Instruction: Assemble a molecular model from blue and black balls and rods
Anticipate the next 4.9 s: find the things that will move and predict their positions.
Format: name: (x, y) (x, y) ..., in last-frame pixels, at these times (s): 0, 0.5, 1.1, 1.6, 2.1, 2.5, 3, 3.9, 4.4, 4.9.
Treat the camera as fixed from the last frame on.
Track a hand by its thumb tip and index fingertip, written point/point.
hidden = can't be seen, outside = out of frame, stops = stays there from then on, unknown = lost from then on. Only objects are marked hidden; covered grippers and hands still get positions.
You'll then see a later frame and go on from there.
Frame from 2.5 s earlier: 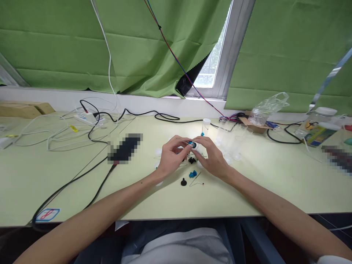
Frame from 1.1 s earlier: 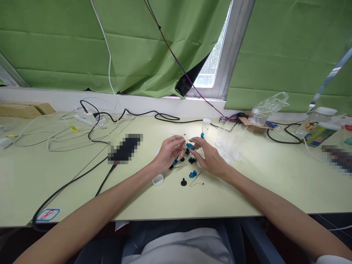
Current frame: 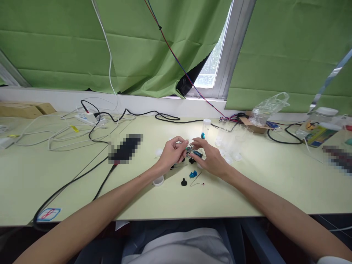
left hand: (190, 140)/(186, 147) (190, 141)/(186, 148) (192, 144)/(188, 148) (188, 141)/(183, 148) (191, 143)/(186, 151) (191, 144)/(191, 153) (191, 144)/(191, 158) (196, 153)/(196, 148) (197, 154)/(195, 145) (196, 153)/(199, 140)
right hand: (192, 155)/(192, 141) (192, 155)/(192, 142) (192, 156)/(191, 143) (193, 153)/(194, 141) (192, 154)/(193, 143) (193, 155)/(192, 144) (193, 154)/(191, 145) (197, 153)/(191, 145) (196, 152)/(192, 145) (199, 148)/(201, 137)

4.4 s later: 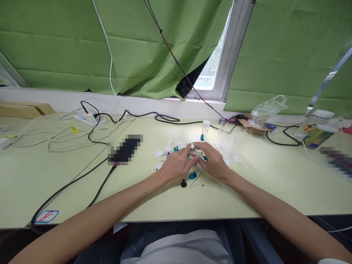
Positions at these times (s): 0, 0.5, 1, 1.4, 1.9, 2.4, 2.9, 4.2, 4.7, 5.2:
clear plastic vial: (199, 153) (195, 152) (193, 151) (180, 146) (177, 146) stops
left hand: (196, 156)/(195, 147) (196, 155)/(199, 142) (198, 157)/(197, 152) (186, 141)/(184, 141) (183, 138)/(180, 140) stops
right hand: (196, 154)/(192, 146) (199, 149)/(201, 138) (198, 154)/(203, 142) (189, 165)/(188, 167) (184, 182)/(183, 175) (186, 175)/(184, 171) (187, 169)/(183, 161) (190, 159)/(189, 160) stops

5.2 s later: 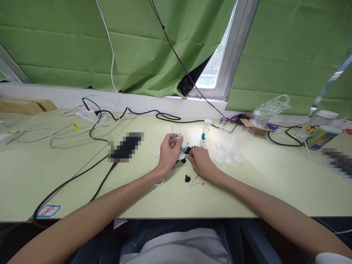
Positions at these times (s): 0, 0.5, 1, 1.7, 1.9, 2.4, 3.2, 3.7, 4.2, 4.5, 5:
clear plastic vial: (177, 144) (178, 143) (188, 147) (189, 147) (189, 146) (178, 143) (177, 144) (177, 144) (178, 144) (184, 145) (189, 150)
white vial cap: hidden (206, 161) (206, 161) (206, 161) (206, 161) (206, 161) hidden hidden hidden (202, 146) (205, 143)
thin wire-lead component: hidden (194, 142) (206, 134) (200, 141) (200, 141) hidden hidden hidden hidden hidden hidden
left hand: (183, 136)/(180, 138) (184, 137)/(181, 138) (194, 149)/(192, 141) (195, 150)/(194, 142) (194, 149)/(192, 141) (184, 136)/(182, 137) (183, 135)/(181, 138) (184, 136)/(181, 139) (185, 138)/(182, 138) (192, 145)/(189, 141) (196, 153)/(195, 145)
right hand: (190, 156)/(191, 158) (200, 142)/(199, 145) (213, 137)/(211, 141) (205, 140)/(205, 145) (206, 139)/(206, 144) (198, 151)/(205, 156) (195, 159)/(205, 161) (195, 158)/(203, 161) (195, 155)/(204, 157) (203, 140)/(209, 146) (210, 135)/(210, 143)

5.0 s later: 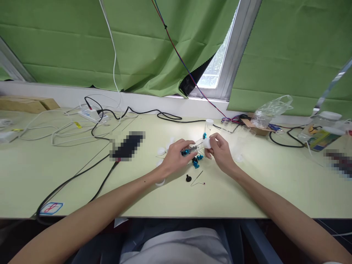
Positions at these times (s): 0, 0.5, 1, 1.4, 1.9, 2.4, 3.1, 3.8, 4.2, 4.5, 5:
clear plastic vial: (190, 150) (191, 150) (191, 152) (193, 154) (194, 156) (194, 157) (195, 157) (195, 157) (195, 154) (195, 157) (195, 159)
white vial cap: (207, 143) (206, 144) (205, 146) (207, 148) (207, 150) (207, 151) (206, 152) (205, 152) (206, 147) (210, 153) (208, 154)
left hand: (197, 153)/(196, 145) (197, 154)/(197, 146) (198, 155)/(198, 147) (198, 157)/(199, 149) (197, 159)/(201, 151) (196, 161)/(200, 153) (196, 162)/(201, 154) (196, 161)/(200, 155) (197, 158)/(200, 151) (199, 163)/(202, 155) (200, 164)/(202, 159)
right hand: (211, 135)/(211, 143) (208, 135)/(209, 144) (209, 139)/(204, 146) (201, 144)/(204, 150) (205, 143)/(206, 153) (203, 146)/(208, 157) (206, 147)/(207, 156) (207, 146)/(206, 155) (204, 144)/(202, 150) (203, 150)/(204, 153) (207, 150)/(207, 157)

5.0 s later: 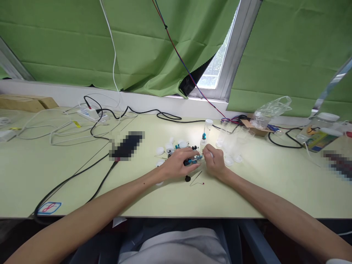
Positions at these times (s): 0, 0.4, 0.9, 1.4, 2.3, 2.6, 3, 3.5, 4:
clear plastic vial: (194, 159) (194, 159) (195, 157) (198, 145) (206, 136) (200, 130) (195, 132) stops
white vial cap: (208, 155) (206, 154) (208, 151) (207, 142) (210, 123) (203, 118) (197, 121) stops
left hand: (199, 165)/(201, 159) (199, 164)/(200, 161) (200, 162)/(200, 159) (200, 153)/(199, 146) (193, 147)/(192, 145) (201, 164)/(202, 162) (202, 168)/(200, 168) stops
right hand: (206, 150)/(207, 157) (205, 150)/(206, 157) (204, 146)/(204, 152) (210, 141)/(204, 132) (206, 128)/(206, 122) (199, 124)/(199, 118) (195, 124)/(195, 120) (196, 126)/(195, 123) (197, 124)/(194, 117)

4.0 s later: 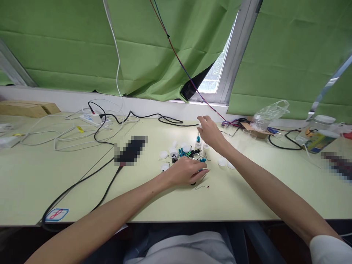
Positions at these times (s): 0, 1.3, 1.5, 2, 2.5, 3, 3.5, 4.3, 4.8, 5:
left hand: (207, 171)/(204, 172) (191, 146)/(187, 155) (190, 145)/(187, 154) (188, 144)/(187, 152) (186, 142)/(181, 150) (188, 144)/(179, 152) (190, 144)/(179, 153) (195, 148)/(196, 145) stops
right hand: (200, 127)/(197, 121) (201, 142)/(203, 148) (196, 146)/(200, 153) (194, 152)/(196, 156) (194, 161)/(198, 163) (197, 165)/(199, 166) (199, 164)/(197, 163) (198, 144)/(197, 141) (197, 144)/(196, 144) (198, 144)/(197, 144)

